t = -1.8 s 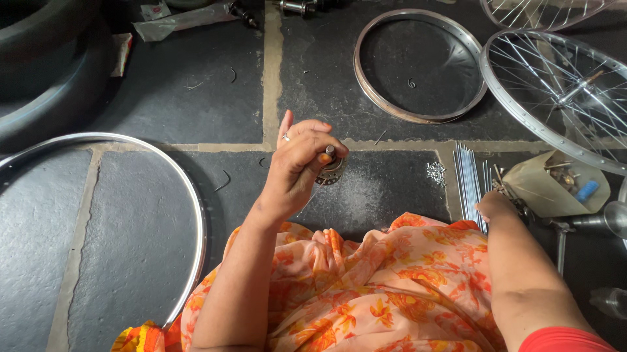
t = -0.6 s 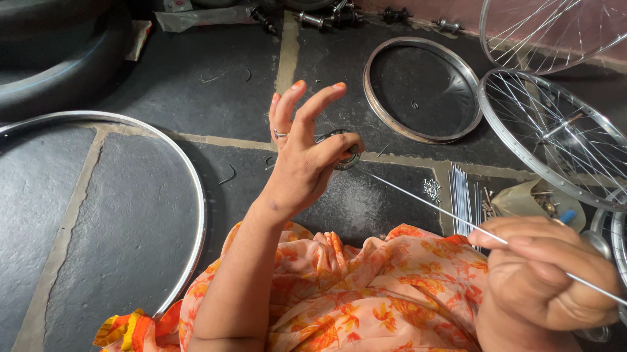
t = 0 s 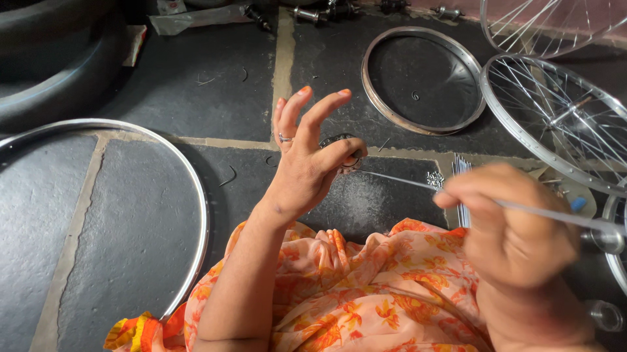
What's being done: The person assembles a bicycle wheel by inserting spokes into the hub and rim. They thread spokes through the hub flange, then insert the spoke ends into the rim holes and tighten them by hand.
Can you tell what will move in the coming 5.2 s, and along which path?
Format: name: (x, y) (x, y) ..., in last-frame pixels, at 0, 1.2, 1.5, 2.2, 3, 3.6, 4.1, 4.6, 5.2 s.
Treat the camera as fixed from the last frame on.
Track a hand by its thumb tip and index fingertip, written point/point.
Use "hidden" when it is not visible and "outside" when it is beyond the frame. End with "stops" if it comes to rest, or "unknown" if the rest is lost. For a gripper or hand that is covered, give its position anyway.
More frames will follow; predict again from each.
metal wheel hub: (347, 154) (371, 202) (372, 198) (370, 196) (357, 182) (361, 183) (359, 183) (353, 179) (344, 175)
left hand: (353, 157)/(356, 155) (375, 187)/(388, 180) (361, 179)/(368, 157) (374, 188)/(375, 180) (354, 173)/(359, 170) (361, 178)/(365, 177) (357, 179)/(361, 177) (351, 176)/(354, 174) (350, 176)/(344, 170)
right hand: (472, 186)/(464, 184) (343, 218)/(350, 195) (351, 208)/(369, 185) (345, 206)/(362, 178) (358, 200)/(365, 190) (351, 206)/(357, 197) (356, 201)/(361, 195) (353, 200)/(358, 195) (357, 201)/(367, 190)

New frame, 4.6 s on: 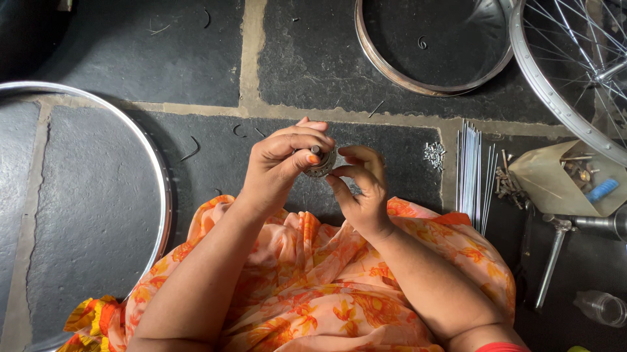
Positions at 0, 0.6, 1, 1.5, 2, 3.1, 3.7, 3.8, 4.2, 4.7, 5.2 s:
metal wheel hub: (319, 159) (310, 154) (306, 156) (245, 119) (230, 115) (236, 115) (259, 120) (268, 126) (312, 160) (315, 165) (329, 160)
left hand: (316, 157)/(323, 153) (317, 156)/(311, 148) (316, 155)/(301, 150) (239, 105)/(242, 106) (217, 95)/(226, 95) (228, 99)/(221, 95) (248, 106)/(257, 103) (260, 112)/(269, 112) (305, 144)/(314, 146) (309, 152)/(318, 155) (326, 151)/(337, 148)
right hand: (328, 178)/(333, 173) (331, 180)/(340, 170) (337, 174)/(338, 167) (346, 162)/(345, 155) (339, 164)/(338, 159) (309, 201)/(306, 198) (309, 191)/(307, 186) (311, 184)/(310, 173) (321, 174)/(331, 159) (326, 171)/(329, 163) (363, 155)/(361, 154)

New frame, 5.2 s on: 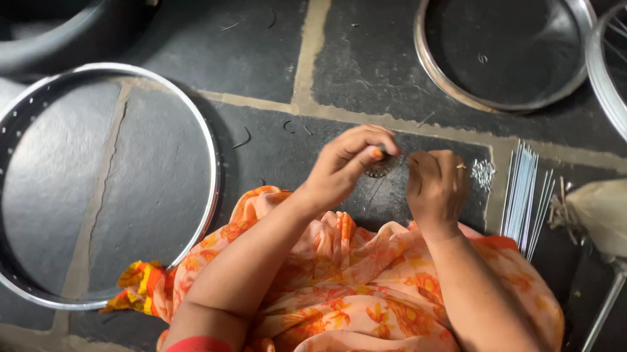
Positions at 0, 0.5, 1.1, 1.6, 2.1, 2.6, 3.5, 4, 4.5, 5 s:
metal wheel hub: (380, 162) (374, 163) (363, 152) (377, 166) (392, 185) (408, 194) (442, 192) (473, 190) (519, 201) (539, 207)
silver wheel rim with spoke holes: (103, 186) (103, 186) (103, 186) (103, 186) (103, 186) (103, 186) (103, 187) (17, 187) outside outside
thin steel spoke: hidden hidden (380, 161) (417, 146) (461, 129) (513, 108) (545, 149) (598, 127) outside outside
left hand: (378, 153)/(390, 152) (353, 140)/(365, 140) (361, 146)/(367, 142) (380, 164)/(381, 157) (395, 184)/(399, 176) (406, 202)/(414, 196) (219, 177)/(217, 172) (92, 142)/(66, 145) outside outside
right hand: (410, 163)/(409, 161) (392, 178)/(400, 173) (390, 172)/(394, 172) (433, 157)/(443, 153) (425, 159)/(426, 152) (445, 161)/(435, 148) (502, 171)/(494, 182) (530, 157)/(525, 166) (602, 164)/(589, 169) outside/(611, 177)

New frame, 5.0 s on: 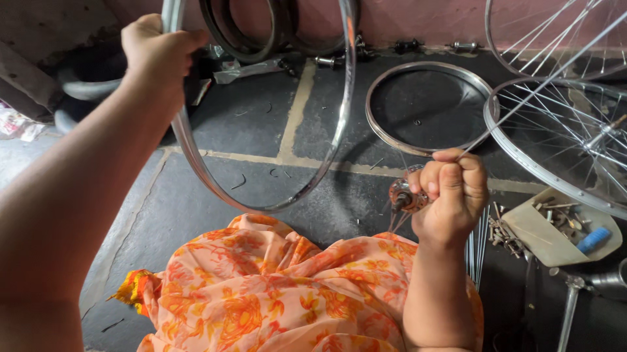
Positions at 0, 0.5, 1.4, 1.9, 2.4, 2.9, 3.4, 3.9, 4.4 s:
metal wheel hub: (409, 193) (401, 194) (393, 212) (401, 207) (401, 215) (397, 210) (394, 193) (387, 181) (382, 178)
silver wheel rim with spoke holes: (263, 83) (305, 86) (259, 135) (192, 118) (254, 125) (280, 128) (297, 135) (302, 137) (293, 134)
thin steel spoke: (514, 110) (481, 113) (410, 144) (399, 146) (407, 148) (389, 138) (388, 126) (382, 115) (371, 111)
left hand: (202, 36)/(184, 39) (285, 122)/(261, 108) (332, 212)/(324, 168) (333, 131)/(312, 77) (321, 227)/(303, 182) (314, 253)/(300, 219) (319, 262)/(308, 232) (322, 259)/(310, 230) (316, 261)/(302, 233)
right hand: (452, 165)/(440, 166) (434, 164)/(424, 157) (405, 193)/(398, 178) (401, 195)/(394, 181) (404, 196)/(400, 182) (397, 184)/(394, 170) (391, 166)/(388, 154) (387, 151)/(384, 138) (377, 151)/(374, 136)

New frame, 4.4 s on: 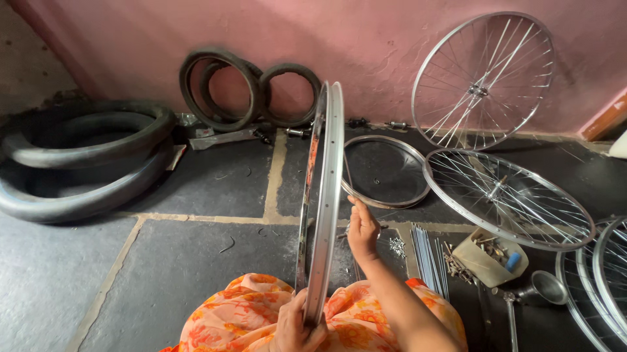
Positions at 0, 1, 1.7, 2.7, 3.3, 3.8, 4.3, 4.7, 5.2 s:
metal wheel hub: (362, 232) (349, 222) (299, 240) (334, 222) (335, 230) (330, 233) (332, 254) hidden hidden
silver wheel rim with spoke holes: (320, 203) (310, 190) (305, 181) (310, 185) (312, 192) (309, 193) (321, 189) stops
thin steel spoke: (349, 178) (306, 140) hidden (300, 161) (305, 165) hidden hidden hidden hidden
small spoke nipple: hidden hidden hidden (351, 269) (351, 269) (345, 266) (341, 248) (336, 224) (323, 164)
left hand: (320, 314)/(310, 287) (324, 209)/(302, 169) (308, 172)/(306, 163) (314, 188)/(314, 178) (317, 189)/(317, 181) (319, 189)/(319, 176) (342, 190)/(345, 183) (341, 194)/(338, 189) (342, 196)/(337, 191)
right hand: (356, 209)/(353, 197) (326, 202)/(323, 198) (311, 228)/(309, 215) (402, 267)/(407, 263) (356, 268)/(357, 265) (339, 281)/(339, 277) (367, 170)/(370, 172) (323, 140)/(326, 135) (327, 145)/(328, 149)

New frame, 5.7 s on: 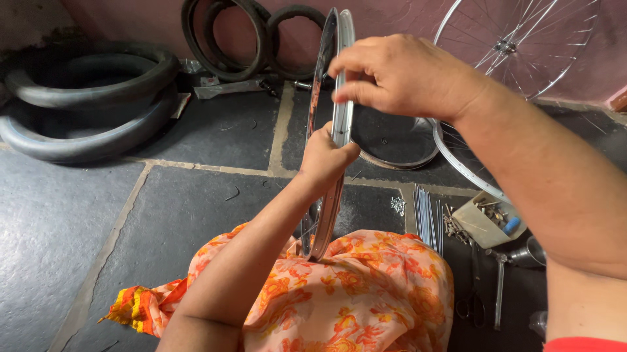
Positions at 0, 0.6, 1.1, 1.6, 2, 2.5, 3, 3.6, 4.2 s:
metal wheel hub: hidden hidden (327, 205) (330, 204) (320, 206) (313, 183) (305, 171) (322, 180) (328, 170)
silver wheel rim with spoke holes: (327, 137) (332, 137) (319, 153) (318, 154) (314, 153) (306, 149) (307, 154) (312, 154) (308, 141)
left hand: (353, 147)/(348, 144) (354, 153)/(352, 147) (333, 151)/(333, 143) (332, 150)/(329, 145) (324, 145)/(323, 141) (310, 82)/(313, 84) (310, 84)/(319, 85) (330, 85)/(331, 78) (315, 193)/(285, 150)
right hand: (342, 97)/(348, 85) (336, 101)/(353, 97) (311, 98)/(311, 94) (320, 97)/(322, 97) (311, 226)/(327, 195) (331, 178)/(330, 175) (295, 202)/(291, 196) (289, 195)/(290, 193) (321, 180)/(316, 176)

